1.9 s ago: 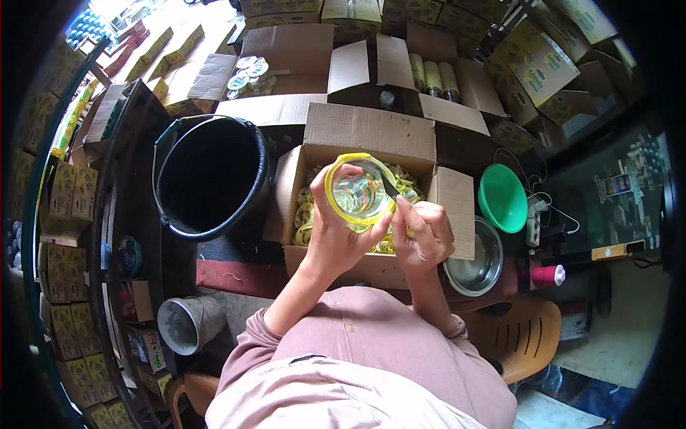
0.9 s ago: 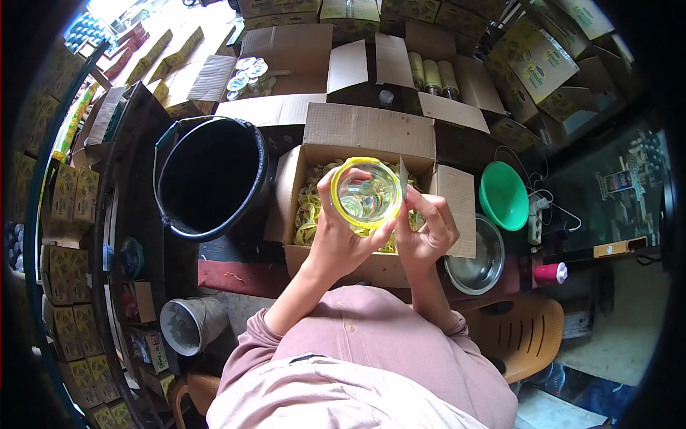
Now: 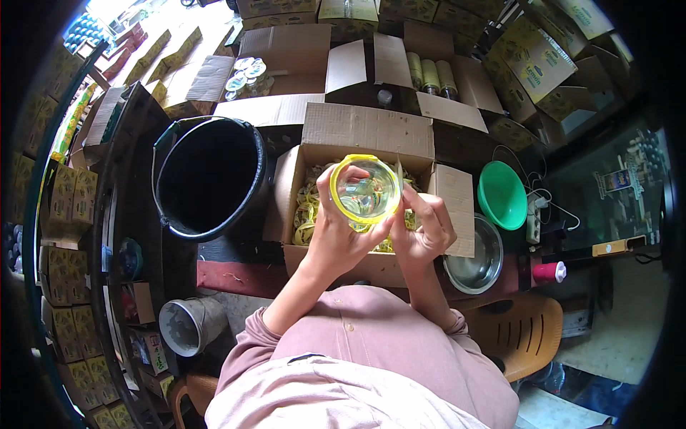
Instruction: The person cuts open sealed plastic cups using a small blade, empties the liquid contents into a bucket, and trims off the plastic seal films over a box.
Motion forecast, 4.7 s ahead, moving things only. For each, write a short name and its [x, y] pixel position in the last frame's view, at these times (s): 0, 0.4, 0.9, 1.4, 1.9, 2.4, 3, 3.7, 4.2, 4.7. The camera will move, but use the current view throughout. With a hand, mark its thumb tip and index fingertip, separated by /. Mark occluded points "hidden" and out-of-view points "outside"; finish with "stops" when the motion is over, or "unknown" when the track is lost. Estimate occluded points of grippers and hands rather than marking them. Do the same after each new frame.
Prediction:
clear plastic cup with yellow rim: [364, 191] [359, 189] [365, 199] [371, 208] [374, 214] [373, 216] [368, 208] [364, 201] [371, 206] [361, 199]
small metal blade: [400, 178] [400, 181] [399, 177] [403, 182] [404, 183] [401, 190] [391, 189] [393, 192] [398, 191] [405, 184]
left hand: [390, 218]/[348, 164] [385, 214]/[341, 163] [388, 228]/[349, 172] [391, 239]/[359, 178] [387, 248]/[368, 183] [385, 257]/[381, 198] [380, 238]/[365, 180] [378, 224]/[369, 179] [385, 237]/[382, 189] [380, 228]/[365, 177]

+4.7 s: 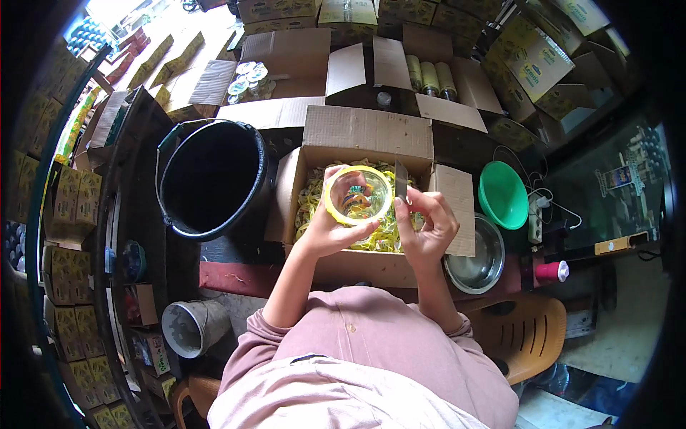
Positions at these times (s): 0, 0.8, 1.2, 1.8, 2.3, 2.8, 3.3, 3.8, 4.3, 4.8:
clear plastic cup with yellow rim: [358, 196] [364, 202] [363, 202] [366, 210] [360, 205] [367, 209] [364, 202] [372, 209] [367, 197] [368, 202]
small metal blade: [401, 180] [401, 187] [399, 187] [401, 189] [398, 196] [399, 183] [400, 192] [403, 182] [404, 197] [405, 192]
left hand: [377, 224]/[362, 175] [379, 234]/[363, 174] [375, 234]/[367, 179] [386, 237]/[370, 187] [384, 230]/[363, 182] [384, 237]/[370, 186] [383, 229]/[367, 181] [385, 237]/[376, 186] [383, 226]/[366, 175] [381, 232]/[370, 181]
right hand: [400, 202]/[406, 191] [400, 211]/[406, 199] [399, 207]/[405, 197] [401, 209]/[407, 201] [394, 221]/[401, 215] [397, 207]/[403, 197] [398, 214]/[404, 207] [403, 206]/[408, 193] [401, 220]/[408, 210] [405, 214]/[408, 203]

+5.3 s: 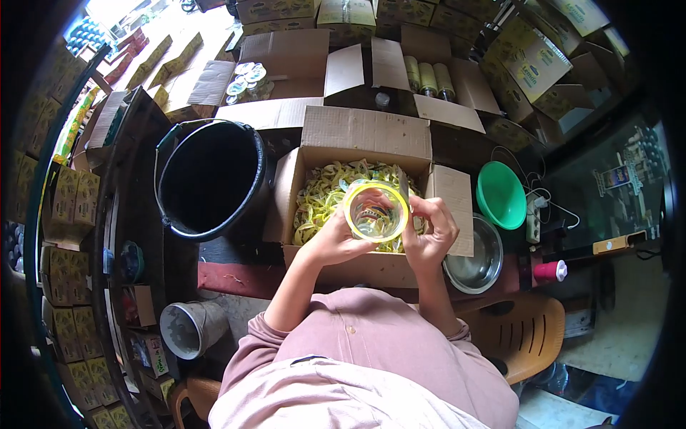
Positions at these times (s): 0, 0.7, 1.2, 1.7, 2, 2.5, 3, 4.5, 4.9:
clear plastic cup with yellow rim: [376, 212] [360, 202] [364, 205] [365, 198] [366, 196] [369, 197] [371, 196] [377, 205] [378, 211]
small metal blade: [404, 187] [402, 201] [399, 195] [411, 190] [404, 200] [404, 191] stops
left hand: [381, 245]/[380, 194] [381, 227]/[367, 179] [383, 236]/[372, 187] [381, 222]/[366, 180] [384, 220]/[364, 176] [374, 217]/[364, 174] [379, 221]/[366, 179] [380, 227]/[377, 183] [377, 231]/[379, 189]
right hand: [404, 212]/[409, 200] [398, 221]/[404, 215] [399, 216]/[402, 206] [406, 214]/[412, 204] [398, 219]/[407, 214] [398, 214]/[406, 207] [401, 207]/[407, 199] [407, 212]/[412, 204] [407, 213]/[411, 202]

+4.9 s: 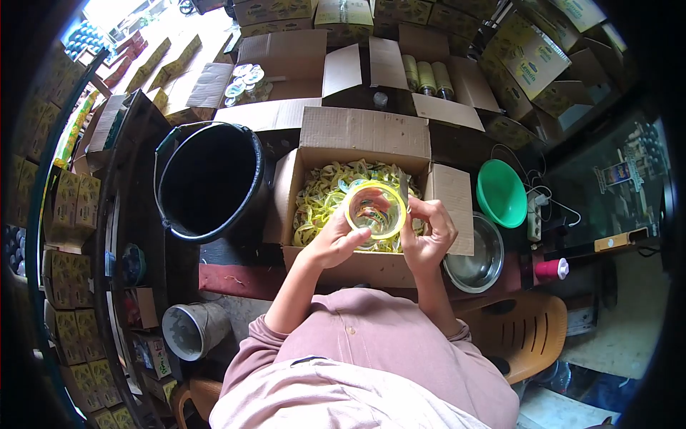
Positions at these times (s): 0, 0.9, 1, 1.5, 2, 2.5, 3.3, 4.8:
clear plastic cup with yellow rim: [375, 211] [372, 213] [370, 213] [372, 213] [368, 198] [372, 207] stops
left hand: [374, 231]/[376, 189] [384, 240]/[377, 193] [383, 240]/[376, 192] [383, 242]/[373, 190] [382, 225]/[369, 175] [383, 232]/[375, 186] [384, 239]/[380, 189] [387, 237]/[376, 186]

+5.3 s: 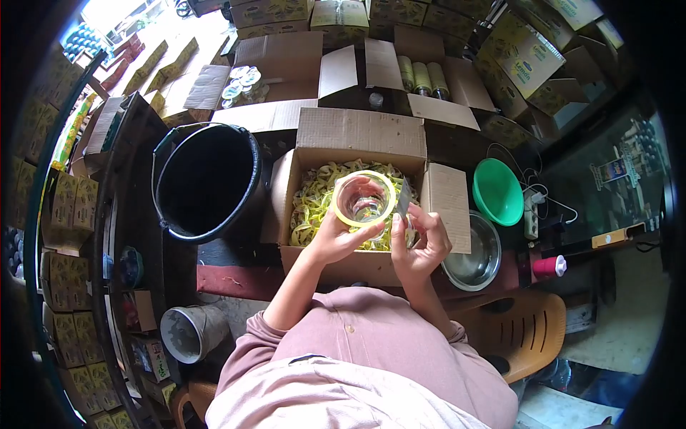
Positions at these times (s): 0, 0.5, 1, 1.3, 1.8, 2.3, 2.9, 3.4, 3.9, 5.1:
clear plastic cup with yellow rim: [364, 201] [367, 203] [368, 204] [373, 213] [363, 204] [367, 207] [357, 193] [359, 194] [364, 194] [332, 195]
small metal blade: [403, 198] [401, 193] [404, 196] [402, 188] [401, 193] [399, 194] [421, 182] [391, 185] [404, 172] [406, 189]
left hand: [383, 226]/[367, 176] [382, 229]/[369, 182] [380, 231]/[373, 184] [382, 242]/[381, 194] [375, 227]/[368, 183] [380, 233]/[374, 186] [363, 216]/[356, 173] [379, 214]/[364, 171] [380, 217]/[369, 175] [351, 220]/[331, 167]
right hand: [399, 221]/[408, 206] [398, 214]/[404, 202] [402, 218]/[408, 202] [403, 213]/[408, 195] [397, 217]/[404, 202] [398, 216]/[403, 200] [413, 204]/[427, 185] [390, 209]/[413, 182] [401, 196]/[419, 173] [402, 199]/[411, 178]

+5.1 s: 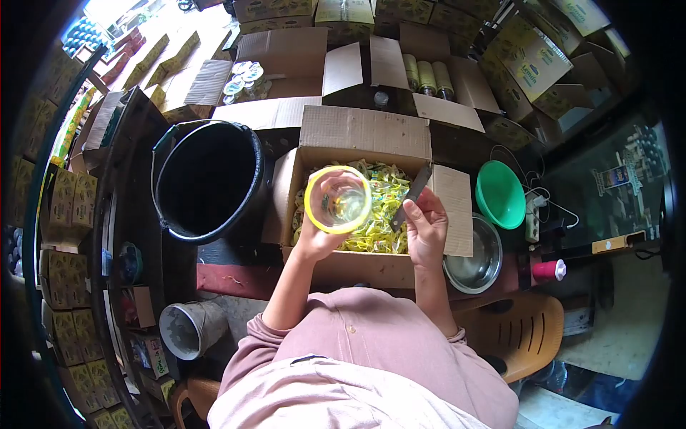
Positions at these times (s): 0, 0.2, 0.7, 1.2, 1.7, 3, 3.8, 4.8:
clear plastic cup with yellow rim: [339, 199] [339, 204] [346, 205] [358, 213] [359, 208] [362, 201] [363, 199] [369, 205]
small metal blade: [413, 194] [413, 192] [392, 204] [391, 195] [395, 203] [399, 200] [397, 206] [402, 196]
left hand: [357, 226]/[338, 171] [355, 236]/[345, 176] [373, 230]/[348, 177] [380, 237]/[364, 187] [378, 235]/[363, 184] [379, 230]/[365, 179] [380, 227]/[364, 177] [379, 235]/[371, 187]
right hand: [409, 205]/[419, 184] [405, 203]/[420, 188] [388, 221]/[394, 207] [389, 212]/[393, 198] [395, 218]/[400, 209] [396, 216]/[401, 203] [396, 223]/[401, 211] [403, 215]/[406, 201]

